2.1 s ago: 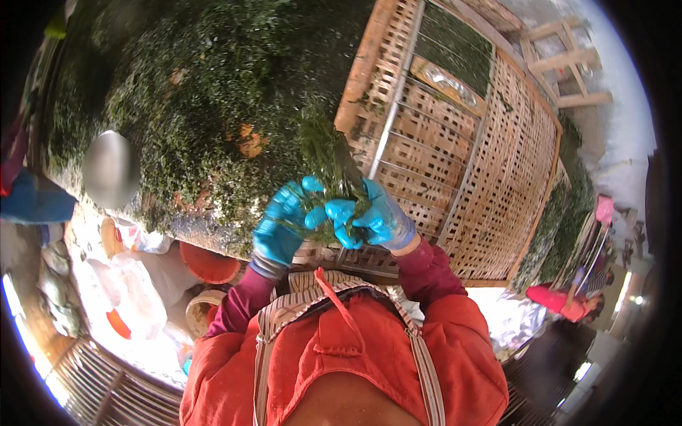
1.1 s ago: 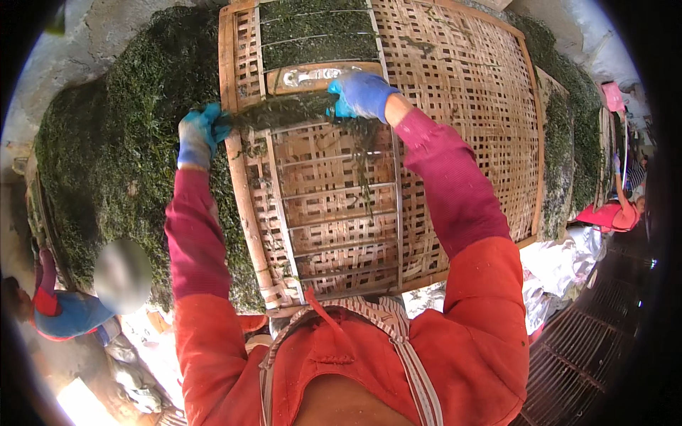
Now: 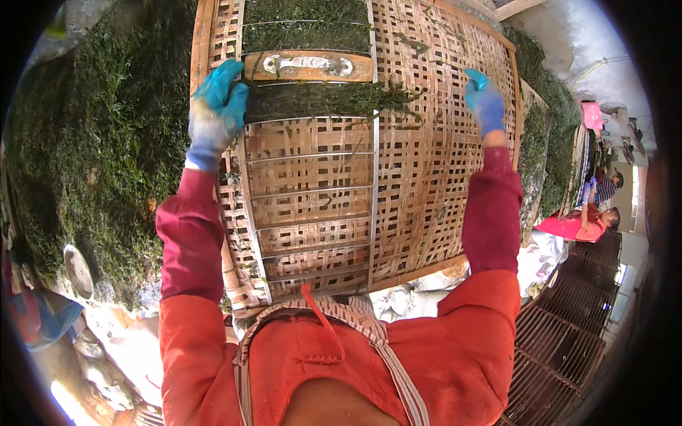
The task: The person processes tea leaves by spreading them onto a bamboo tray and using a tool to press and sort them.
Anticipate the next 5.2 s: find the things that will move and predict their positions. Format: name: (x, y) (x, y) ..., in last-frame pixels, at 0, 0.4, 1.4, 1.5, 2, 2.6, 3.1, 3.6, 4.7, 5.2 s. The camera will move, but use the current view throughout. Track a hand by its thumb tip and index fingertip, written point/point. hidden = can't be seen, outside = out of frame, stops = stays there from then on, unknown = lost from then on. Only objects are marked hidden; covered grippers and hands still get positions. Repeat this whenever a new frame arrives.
bunch of green leaves: (311, 100) (311, 100) (295, 101) (309, 101) stops
left hand: (249, 90)/(246, 59) (225, 130)/(213, 110) (257, 121)/(268, 95) (246, 106)/(265, 86) (271, 132)/(268, 102) (273, 92)/(270, 90) (263, 127)/(265, 102) (238, 132)/(244, 106) (273, 117)/(267, 88) (291, 130)/(297, 96)
right hand: (466, 92)/(465, 75) (330, 108)/(317, 90) (329, 120)/(315, 101) (349, 125)/(337, 107) (295, 120)/(285, 100) (258, 131)/(253, 113) (269, 133)/(261, 113) (360, 116)/(363, 101) (356, 109)/(362, 92) (346, 123)/(347, 105)

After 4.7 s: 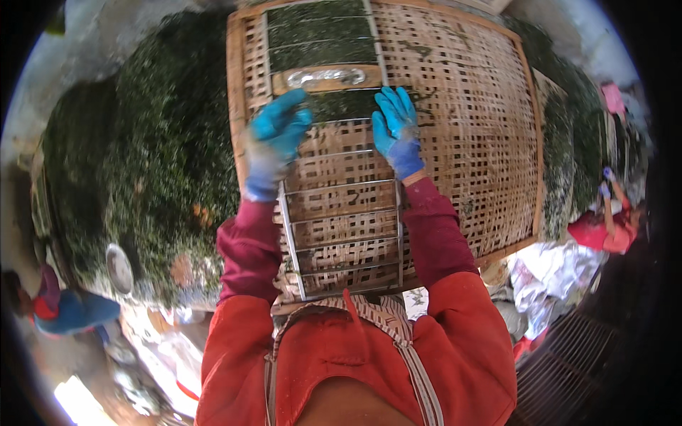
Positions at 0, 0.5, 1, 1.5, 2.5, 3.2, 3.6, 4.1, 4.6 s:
left hand: (305, 122)/(298, 99) (322, 136)/(325, 106) (383, 140)/(380, 111) (321, 133)/(323, 113) (307, 147)/(295, 122) (156, 224)/(151, 213) (311, 106)/(307, 95) (243, 111)/(245, 109) (281, 75)/(277, 54)
right hand: (378, 115)/(381, 99) (370, 128)/(370, 113) (399, 120)/(397, 89) (377, 115)/(368, 100) (385, 121)/(379, 103) (379, 120)/(375, 105) (372, 123)/(377, 91) (344, 102)/(350, 73) (336, 130)/(327, 111)

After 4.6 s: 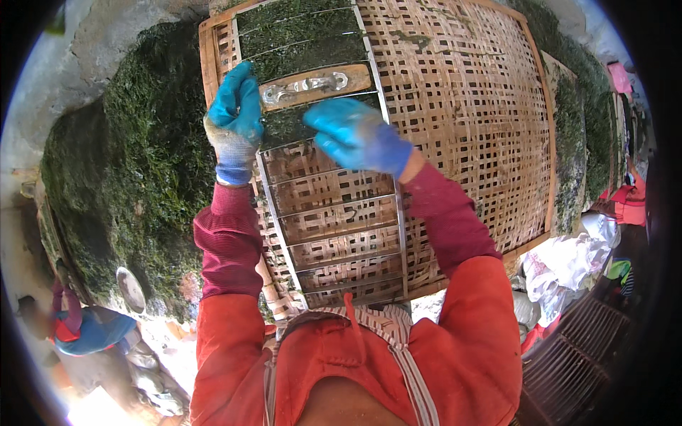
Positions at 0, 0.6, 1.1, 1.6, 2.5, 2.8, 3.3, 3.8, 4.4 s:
wooden press block with metal handle: (312, 85) (312, 85) (305, 75) (319, 119) (308, 124) stops
bunch of green leaves: hidden hidden hidden hidden (183, 171) (132, 181) (126, 163) (99, 166) (28, 170)
left hand: (251, 90)/(243, 68) (330, 149)/(329, 120) (289, 88)/(285, 84) (314, 104)/(318, 82) (179, 181)/(168, 165) (122, 193)/(112, 178) (122, 187)/(107, 180) (130, 173)/(121, 159) (170, 227)/(154, 199)
right hand: (321, 143)/(309, 122) (360, 135)/(354, 120) (406, 82)/(402, 74) (360, 81)/(359, 52) (343, 74)/(337, 62) (302, 94)/(303, 55) (137, 198)/(141, 185) (54, 200)/(56, 195) unknown

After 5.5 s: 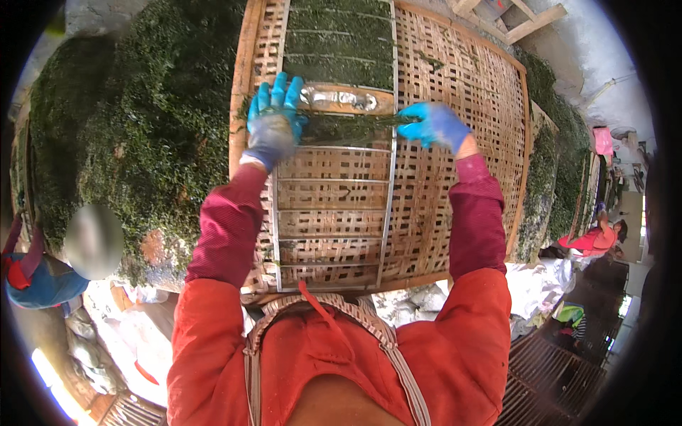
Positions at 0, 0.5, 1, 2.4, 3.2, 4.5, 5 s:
bunch of green leaves: (341, 127) (326, 128) stops
left hand: (302, 119)/(300, 78) (272, 153)/(270, 130) (132, 219)/(130, 212) (295, 156)/(298, 132) (369, 150)/(371, 147) (381, 170)/(380, 138) (309, 155)/(309, 132)
right hand: (403, 132)/(399, 120) (356, 146)/(349, 127) (361, 145)/(353, 126) (360, 159)/(354, 142) (301, 169)/(296, 151) (389, 135)/(391, 122) (375, 151)/(379, 132)

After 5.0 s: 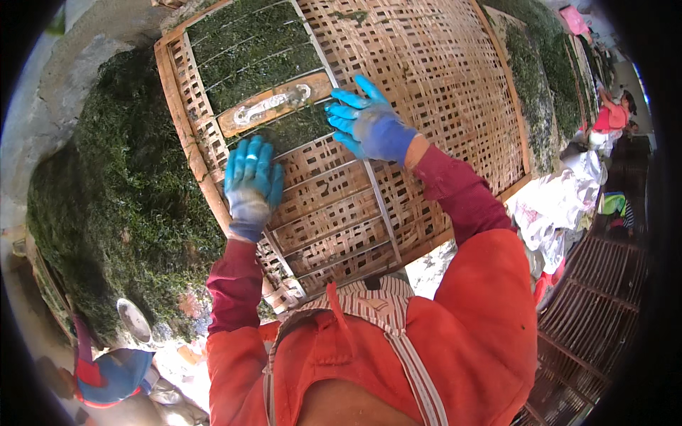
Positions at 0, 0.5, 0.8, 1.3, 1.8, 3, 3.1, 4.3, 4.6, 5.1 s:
wooden press block with metal handle: (274, 103) (274, 103) (274, 103) (274, 103) (287, 134) stops
bunch of green leaves: hidden hidden hidden hidden hidden (116, 208) (105, 214) (229, 268) (247, 184) (275, 164)
left hand: (277, 166)/(267, 145) (273, 169)/(264, 147) (241, 178)/(222, 159) (243, 113)/(232, 100) (262, 138)/(266, 123) (106, 225)/(94, 211) (97, 228)/(85, 213) (190, 249)/(216, 222) (155, 213)/(167, 219) (218, 186)/(176, 183)
right hand: (335, 133)/(332, 111) (293, 165)/(279, 141) (321, 138)/(304, 120) (335, 131)/(329, 114) (289, 91)/(284, 71) (180, 207)/(151, 145) (169, 226)/(133, 164) (259, 275)/(256, 265) (308, 165)/(308, 162) (326, 154)/(327, 146)

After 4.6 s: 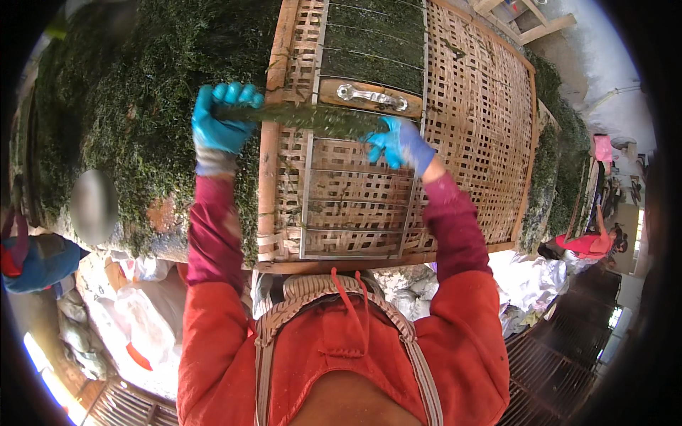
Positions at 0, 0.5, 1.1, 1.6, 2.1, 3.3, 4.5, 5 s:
bunch of green leaves: (314, 118) (335, 120) (352, 125) stops
left hand: (205, 93)/(217, 104) (274, 110)/(235, 84) (344, 145)/(345, 118) (141, 186)/(119, 196) (145, 211)/(138, 200) (337, 148)/(340, 127) (353, 141)/(365, 110) (108, 141)/(113, 130)
right hand: (366, 135)/(363, 134) (380, 136)/(380, 132) (394, 139)/(390, 120) (385, 146)/(380, 129) (384, 145)/(377, 129) (363, 152)/(358, 132) (340, 146)/(336, 122) (329, 147)/(323, 131)

